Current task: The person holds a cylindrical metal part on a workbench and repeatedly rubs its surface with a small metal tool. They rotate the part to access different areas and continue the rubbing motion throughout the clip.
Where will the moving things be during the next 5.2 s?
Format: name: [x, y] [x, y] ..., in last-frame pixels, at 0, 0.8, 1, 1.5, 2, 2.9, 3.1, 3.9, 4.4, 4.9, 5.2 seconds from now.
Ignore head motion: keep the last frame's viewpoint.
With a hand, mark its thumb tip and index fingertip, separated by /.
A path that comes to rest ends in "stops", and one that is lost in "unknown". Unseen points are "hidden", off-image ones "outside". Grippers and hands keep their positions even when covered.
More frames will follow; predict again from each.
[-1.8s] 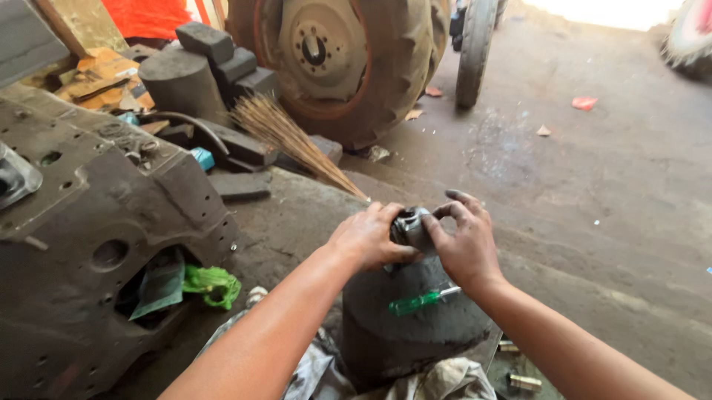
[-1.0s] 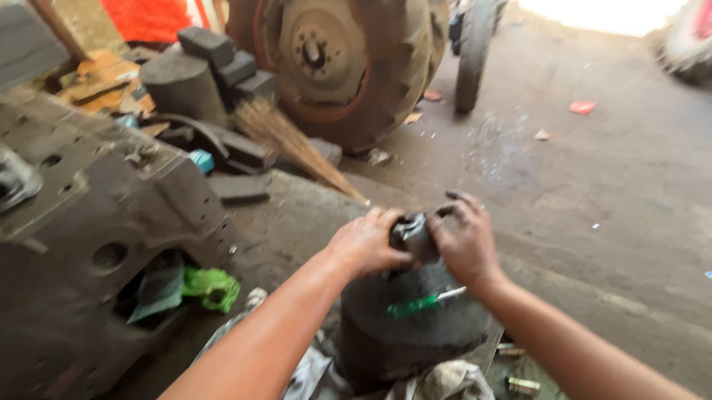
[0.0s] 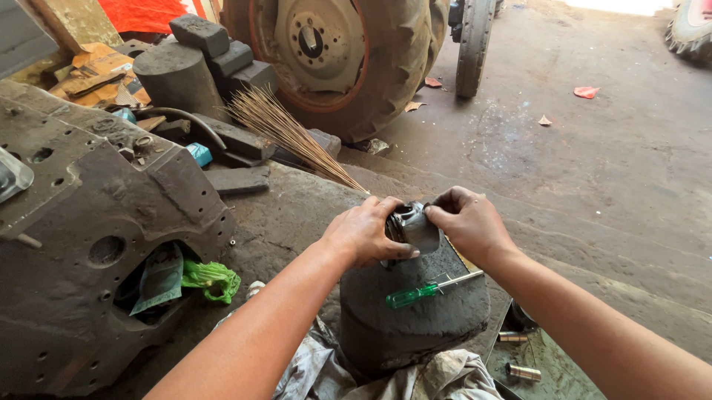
small metal scraping tool: [427, 208] [441, 202] [437, 204] [427, 212] [419, 214] [418, 213] [416, 215] [430, 208] [429, 207] [432, 210] [423, 215]
right hand: [431, 207]/[435, 207] [445, 205]/[450, 204] [441, 204]/[442, 197] [430, 216]/[429, 206] [424, 228]/[422, 219] [423, 215]/[429, 209] [424, 210]/[431, 207] [427, 212]/[435, 211] [425, 213]/[436, 214] stops

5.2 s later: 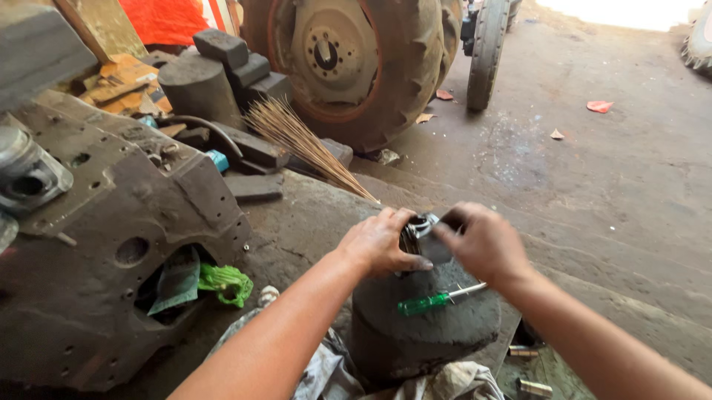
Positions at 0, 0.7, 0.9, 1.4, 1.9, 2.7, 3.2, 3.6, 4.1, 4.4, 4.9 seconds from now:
small metal scraping tool: [435, 226] [443, 219] [437, 219] [442, 220] [439, 221] [444, 221] [449, 219] [437, 230] [449, 219] [437, 219] [440, 202]
left hand: [428, 269]/[412, 213] [429, 267]/[411, 212] [428, 265]/[413, 212] [427, 270]/[409, 216] [428, 269]/[411, 214] [430, 270]/[414, 212] [432, 272]/[418, 212] [428, 275]/[415, 213] [428, 271]/[417, 214] [424, 268]/[411, 210] [426, 255]/[413, 198]
right hand: [437, 229]/[446, 226] [440, 222]/[449, 221] [435, 224]/[445, 222] [438, 224]/[445, 222] [436, 224]/[447, 223] [440, 226]/[449, 222] [443, 224]/[454, 224] [437, 231]/[444, 229] [447, 222]/[457, 220] [438, 220]/[449, 219] [434, 205]/[446, 203]

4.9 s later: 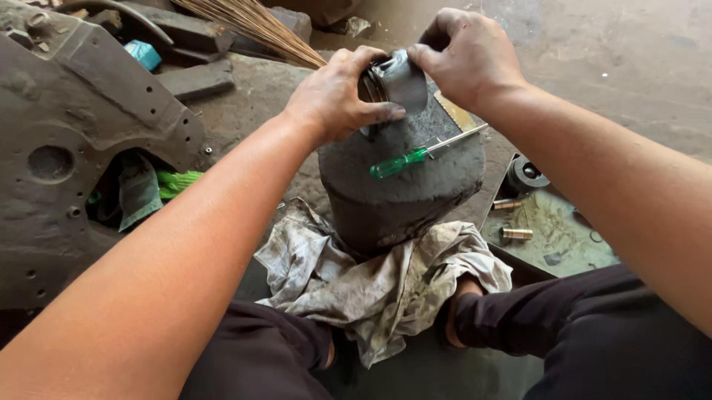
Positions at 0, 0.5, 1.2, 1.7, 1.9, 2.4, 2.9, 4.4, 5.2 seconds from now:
metal engine piston: [395, 84] [387, 90] [383, 94] [390, 96] [378, 98] [378, 102] [391, 101] stops
small metal scraping tool: [413, 50] [403, 61] [399, 62] [406, 62] [385, 73] [386, 82] [407, 73] hidden hidden
left hand: [402, 118]/[380, 51] [395, 117]/[376, 56] [390, 124]/[363, 61] [393, 132]/[370, 65] [393, 134]/[374, 67] [392, 136]/[374, 69] [391, 138]/[373, 73] stops
right hand: [406, 55]/[421, 51] [400, 60]/[414, 55] [391, 66]/[404, 62] [396, 69]/[408, 66] [392, 69]/[404, 65] [396, 74]/[409, 70] [398, 77]/[410, 71] unknown

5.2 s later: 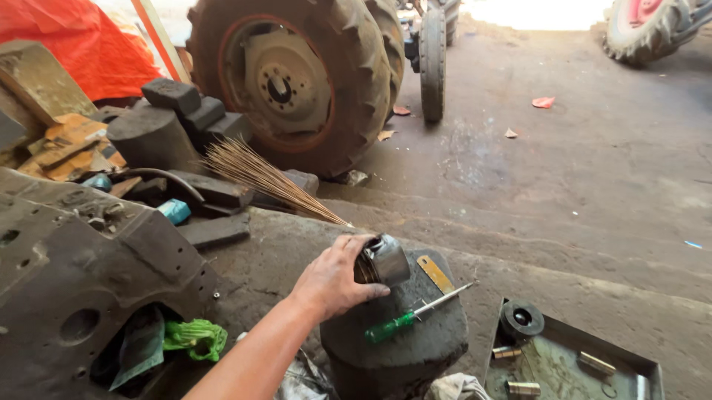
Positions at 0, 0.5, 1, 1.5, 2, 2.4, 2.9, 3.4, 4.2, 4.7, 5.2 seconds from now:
metal engine piston: [382, 261] [382, 262] [382, 262] [378, 264] [385, 280] [379, 268] [384, 271] [377, 255] [389, 260] stops
small metal scraping tool: hidden [408, 245] [406, 201] [410, 245] [422, 242] [420, 239] [407, 240] [398, 232] [392, 245] [403, 240] [409, 238]
left hand: [387, 295]/[369, 236] [384, 297]/[370, 236] [385, 294]/[369, 230] [383, 274]/[349, 230] [393, 300]/[365, 240] [383, 272]/[361, 229] [391, 282]/[359, 257] [381, 295]/[351, 227] [404, 296]/[373, 232] [397, 285]/[368, 234] [395, 282]/[370, 228]

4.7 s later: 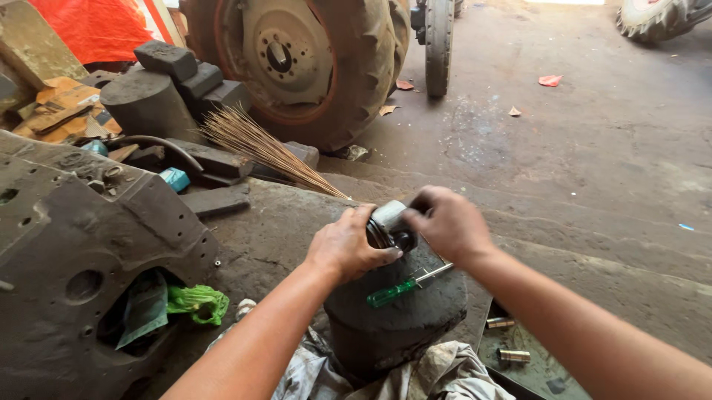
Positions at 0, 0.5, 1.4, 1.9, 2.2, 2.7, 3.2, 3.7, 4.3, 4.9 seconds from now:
small metal scraping tool: [405, 212] [411, 211] [403, 221] [405, 215] [406, 215] [393, 223] [400, 217] [396, 221] [387, 223] [395, 224]
right hand: [401, 215]/[410, 211] [404, 218]/[412, 213] [404, 223]/[410, 217] [405, 217]/[412, 210] [407, 218]/[414, 211] [402, 220]/[401, 209] [399, 221]/[397, 209] [402, 224]/[398, 215] [399, 223]/[393, 211] [402, 226]/[399, 215]

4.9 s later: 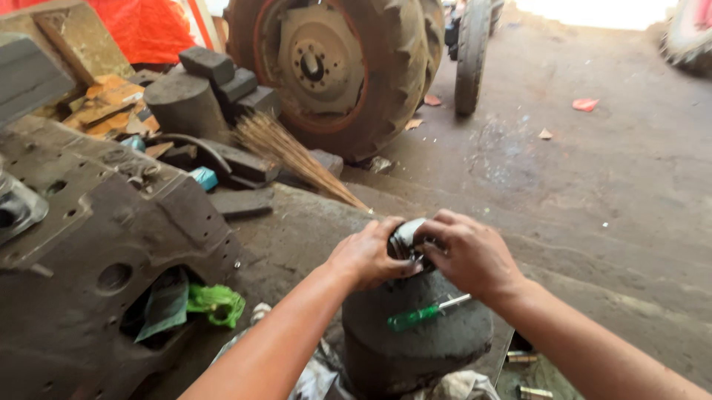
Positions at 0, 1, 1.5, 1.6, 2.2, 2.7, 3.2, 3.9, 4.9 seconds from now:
metal engine piston: [408, 242] [411, 244] [418, 248] [420, 249] [424, 253] [421, 247] [425, 253] [419, 250] [416, 251]
small metal scraping tool: [418, 244] [416, 244] [427, 239] [431, 237] [436, 231] [430, 228] [435, 224] [422, 236] [420, 239]
left hand: [418, 269]/[401, 216] [417, 275]/[402, 220] [426, 287]/[402, 221] [427, 291]/[403, 221] [434, 286]/[404, 230] [421, 285]/[403, 212] [424, 296]/[411, 203] [421, 290]/[404, 200] [422, 286]/[403, 201]
right hand: [426, 248]/[423, 236] [423, 245]/[425, 228] [431, 237]/[438, 230] [436, 238]/[442, 232] [435, 236]/[442, 234] [426, 233]/[433, 232] stops

